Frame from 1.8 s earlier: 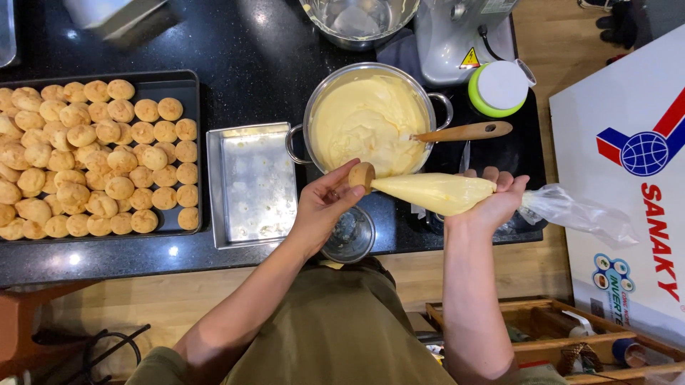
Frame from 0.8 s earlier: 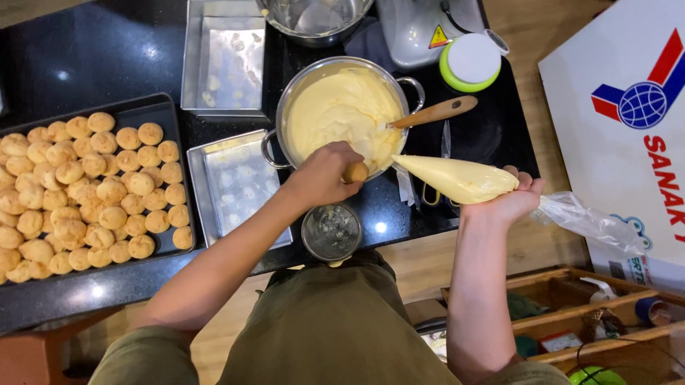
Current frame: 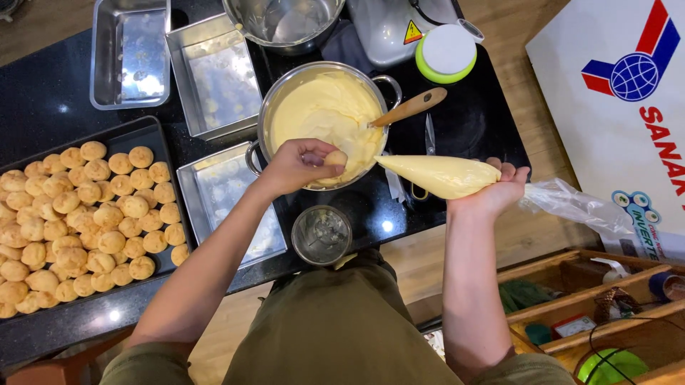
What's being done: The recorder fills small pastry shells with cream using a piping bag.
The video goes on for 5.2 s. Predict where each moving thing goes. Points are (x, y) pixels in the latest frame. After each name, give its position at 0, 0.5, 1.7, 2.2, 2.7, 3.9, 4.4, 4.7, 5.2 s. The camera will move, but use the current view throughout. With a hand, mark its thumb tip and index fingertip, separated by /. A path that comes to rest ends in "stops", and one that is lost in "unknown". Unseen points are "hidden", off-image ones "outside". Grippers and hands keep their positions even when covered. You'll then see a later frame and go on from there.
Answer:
cream-filled piping bag: (455, 176) (453, 175) (468, 176) (465, 174) (427, 155) (364, 134) (286, 139) (279, 150) (272, 161)
small round pastry shell: (335, 160) (334, 186) (347, 193) (304, 205) (261, 245) (247, 233) stops
white paper tissue: (395, 185) (395, 185) (395, 185) (395, 185) (395, 185) (395, 185) (395, 185) (395, 185) (380, 190)
left hand: (340, 172)/(339, 156) (335, 202)/(339, 176) (346, 204)/(358, 184) (310, 222)/(313, 193) (266, 247)/(264, 235) (244, 208)/(223, 173) (292, 80)/(333, 82) (292, 92)/(323, 67) (269, 99)/(318, 84)
right hand: (528, 171)/(503, 182) (526, 170)/(502, 182) (543, 165)/(517, 180) (537, 165)/(512, 181) (494, 132)/(471, 155) (399, 76)/(383, 101) (298, 147)/(287, 113) (382, 219)/(384, 186) (388, 204)/(395, 197)

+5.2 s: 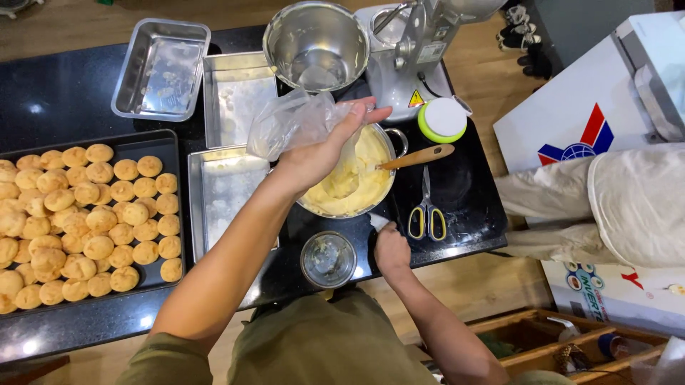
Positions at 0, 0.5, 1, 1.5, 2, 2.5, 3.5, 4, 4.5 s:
cream-filled piping bag: (338, 160) (331, 157) (335, 151) (334, 158) (325, 161) (318, 147) (320, 144) (312, 134) (316, 134)
white paper tissue: (380, 222) (394, 142) (394, 130) (387, 136) (348, 147) (343, 143) (378, 177) (395, 194) (384, 238)
left hand: (361, 107)/(382, 108) (359, 95)/(393, 85) (360, 86)/(395, 55) (373, 103)/(401, 75) (366, 106)/(399, 82) (353, 72)/(383, 72) (355, 88)/(368, 114) (335, 66)/(359, 93) (326, 52)/(356, 78)
right hand: (387, 236)/(393, 230) (397, 161)/(399, 151) (388, 127)/(390, 91) (378, 155)/(372, 101) (344, 138)/(332, 123) (348, 145)/(346, 108) (326, 144)/(327, 111) (406, 189)/(395, 183) (389, 233)/(382, 236)

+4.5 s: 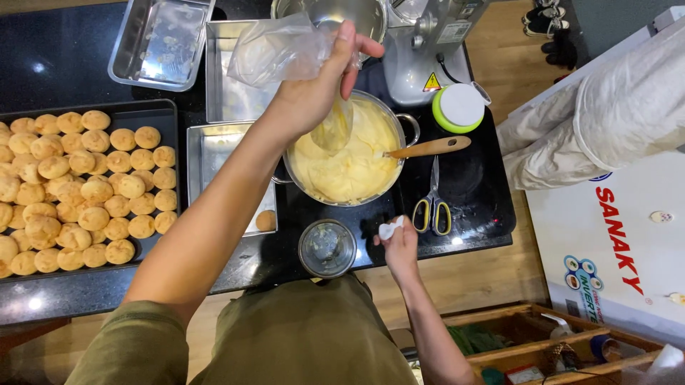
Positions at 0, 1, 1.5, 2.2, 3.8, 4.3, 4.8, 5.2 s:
cream-filled piping bag: (330, 118) (337, 132) (346, 123) (371, 121) (448, 187) (441, 191) (434, 195) (429, 198)
white paper tissue: (390, 228) (346, 211) stops
left hand: (348, 27)/(376, 58) (386, 57)/(411, 78) (388, 68)/(410, 86) (369, 158)/(344, 109) (150, 168)/(144, 159) (158, 178)/(143, 165) (105, 163)/(90, 151) (108, 162)/(105, 162)
right hand: (395, 223)/(388, 225) (368, 120)/(360, 88) (334, 113)/(348, 83) (427, 83)/(386, 76) (485, 179)/(478, 194) unknown

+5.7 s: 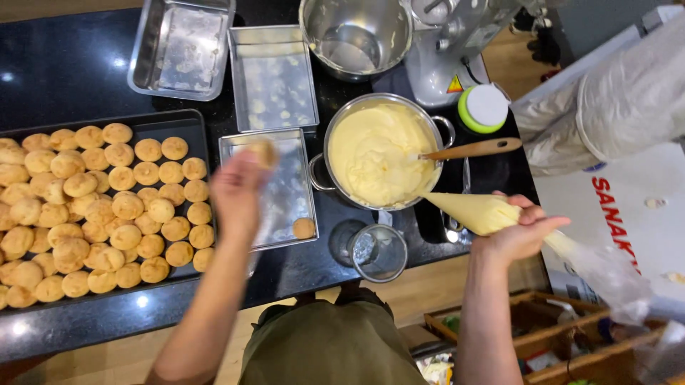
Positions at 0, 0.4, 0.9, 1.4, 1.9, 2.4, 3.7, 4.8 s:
cream-filled piping bag: (485, 213) (457, 186) (446, 183) (444, 181) (443, 183) (449, 184) (449, 187) (495, 204)
small round pastry shell: (260, 155) (368, 165) (375, 172) (376, 174) (378, 174) (379, 176) (386, 180) (406, 195)
left hand: (254, 161)/(253, 152) (348, 166)/(359, 159) (366, 181)/(363, 158) (370, 183)/(365, 161) (370, 183)/(365, 162) (373, 187)/(365, 166) (378, 185)/(375, 173) (395, 210)/(403, 184)
right hand: (569, 223)/(527, 221) (524, 181)/(500, 188) (518, 163)/(489, 180) (515, 156)/(489, 179) (512, 155)/(487, 181) (519, 160)/(492, 180) (520, 161)/(492, 179) (572, 201)/(544, 213)

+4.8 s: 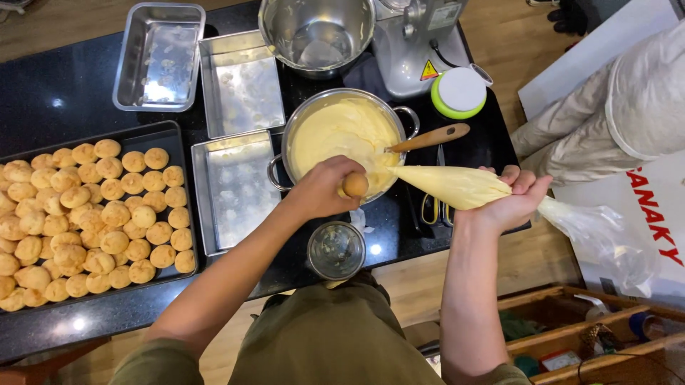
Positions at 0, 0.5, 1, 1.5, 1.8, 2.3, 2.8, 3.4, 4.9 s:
cream-filled piping bag: (467, 187) (469, 191) (459, 183) (478, 190) (478, 193) (476, 173) (475, 167) (447, 168) (410, 184)
small round pastry shell: (354, 184) (344, 186) (297, 194) (367, 185) (333, 197) (250, 234) (243, 235) stops
small round pastry shell: (179, 218) (179, 218) (179, 218) (179, 218) (179, 218) (179, 218) (179, 218) (176, 202) (321, 182)
left hand: (356, 200)/(362, 172) (343, 201)/(350, 180) (299, 189)/(305, 181) (369, 202)/(371, 178) (338, 213)/(342, 188) (260, 229)/(253, 231) (189, 229)/(177, 224) (189, 203)/(183, 200) (323, 194)/(324, 169)
right hand: (553, 179)/(519, 195) (553, 184)/(518, 199) (541, 171)/(511, 187) (561, 185)/(529, 199) (558, 185)/(531, 196) (531, 161)/(520, 179) (516, 154)/(500, 145) (483, 150)/(470, 146) (483, 139)/(455, 169)

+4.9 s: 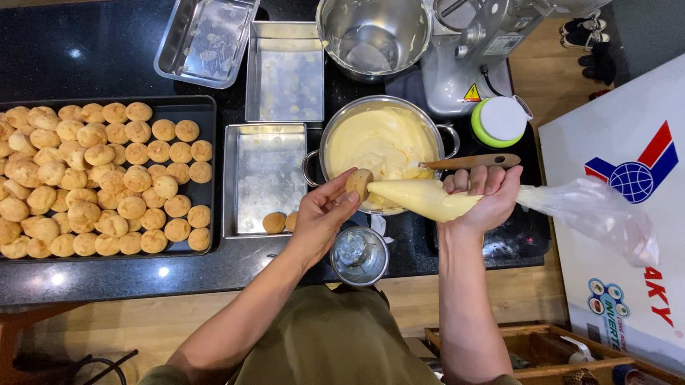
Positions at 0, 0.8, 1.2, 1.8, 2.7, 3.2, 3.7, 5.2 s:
cream-filled piping bag: (441, 200) (435, 201) (443, 201) (489, 216) (473, 211) (435, 178) (379, 115) (462, 175)
small round pastry shell: (359, 184) (357, 187) (359, 187) (374, 190) (242, 220) hidden hidden (253, 220)
left hand: (355, 196)/(356, 170) (352, 198)/(356, 174) (355, 195)/(357, 175) (374, 204)/(382, 176) (242, 226)/(252, 210) (320, 185)/(313, 149) (410, 72)/(435, 84) (164, 200)/(151, 203)
right hand: (524, 168)/(490, 193) (517, 167)/(483, 193) (521, 175)/(490, 195) (574, 215)/(538, 228) (560, 205)/(526, 220) (494, 139)/(470, 154) (395, 118)/(382, 113) (512, 165)/(491, 162)

